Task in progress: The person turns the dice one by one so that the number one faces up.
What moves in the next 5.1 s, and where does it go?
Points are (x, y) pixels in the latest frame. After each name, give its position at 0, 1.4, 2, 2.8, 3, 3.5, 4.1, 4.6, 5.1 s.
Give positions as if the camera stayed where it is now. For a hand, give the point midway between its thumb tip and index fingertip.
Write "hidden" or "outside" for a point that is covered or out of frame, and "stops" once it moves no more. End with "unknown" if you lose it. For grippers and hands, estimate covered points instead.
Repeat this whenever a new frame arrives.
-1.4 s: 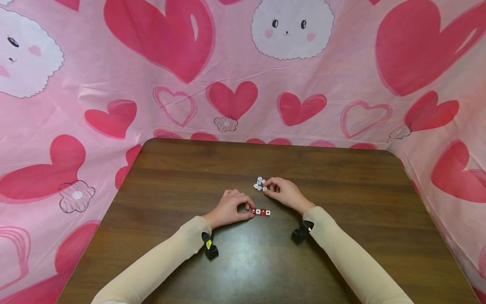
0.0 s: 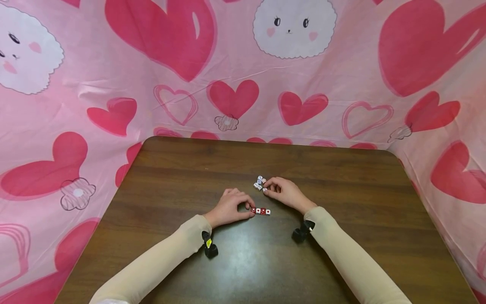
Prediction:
white die: (265, 189) (265, 190) (270, 199) (273, 212) stops
left hand: (254, 213) (255, 214) (255, 213) (254, 214) (255, 214) (253, 198) (256, 185) (255, 188) (255, 191)
right hand: (264, 192) (265, 193) (270, 203) (274, 217) stops

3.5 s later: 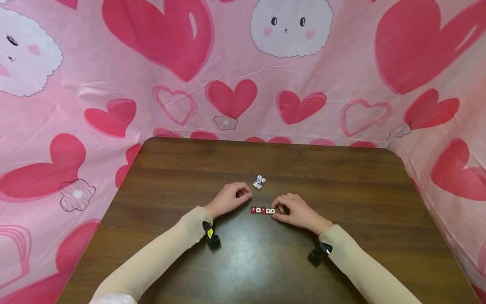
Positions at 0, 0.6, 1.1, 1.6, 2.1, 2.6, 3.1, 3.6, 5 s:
white die: (255, 184) (254, 183) (254, 186) (254, 188) (253, 190) (249, 200) (248, 208) stops
left hand: (252, 197) (255, 185) (254, 187) (254, 191) (254, 193) (250, 204) (248, 213) stops

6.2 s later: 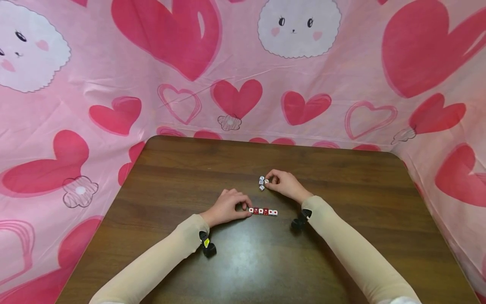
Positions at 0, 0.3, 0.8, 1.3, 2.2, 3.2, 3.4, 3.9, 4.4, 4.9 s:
white die: (267, 181) (267, 181) (269, 181) (270, 183) (280, 203) (280, 212) stops
left hand: (251, 213) (251, 214) (251, 214) (251, 214) (251, 214) (251, 214) (252, 214) (252, 211) (259, 191) (261, 189)
right hand: (266, 184) (265, 183) (266, 182) (271, 186) (281, 207) (280, 218) stops

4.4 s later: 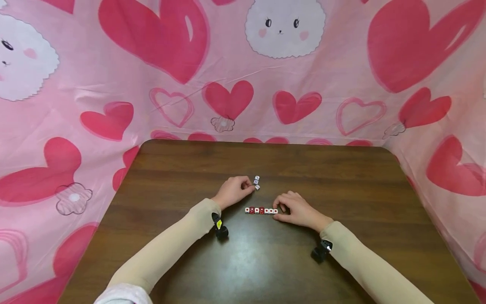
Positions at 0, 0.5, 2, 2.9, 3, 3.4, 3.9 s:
white die: (257, 187) (258, 187) (246, 197) (242, 209) stops
left hand: (253, 191) (256, 189) (247, 200) (241, 213) stops

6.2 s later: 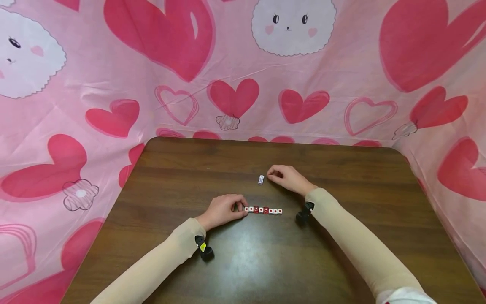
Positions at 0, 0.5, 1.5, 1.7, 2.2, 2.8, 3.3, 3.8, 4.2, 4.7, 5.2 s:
white die: (261, 177) (261, 177) (262, 177) (263, 177) (262, 176) (266, 183) (273, 192) (283, 202) (285, 210) stops
right hand: (268, 178) (260, 178) (263, 178) (263, 179) (262, 180) (267, 187) (275, 195) (283, 207) (287, 215) (286, 217) (283, 217)

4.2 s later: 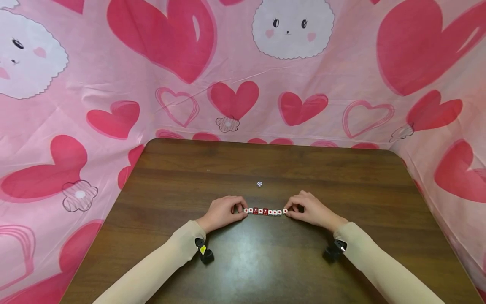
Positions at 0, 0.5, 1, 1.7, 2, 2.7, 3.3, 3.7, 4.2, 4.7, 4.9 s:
left hand: (247, 214) (247, 214) (247, 214) (247, 214) (248, 214) (248, 203) (253, 192) (256, 185) (259, 186) stops

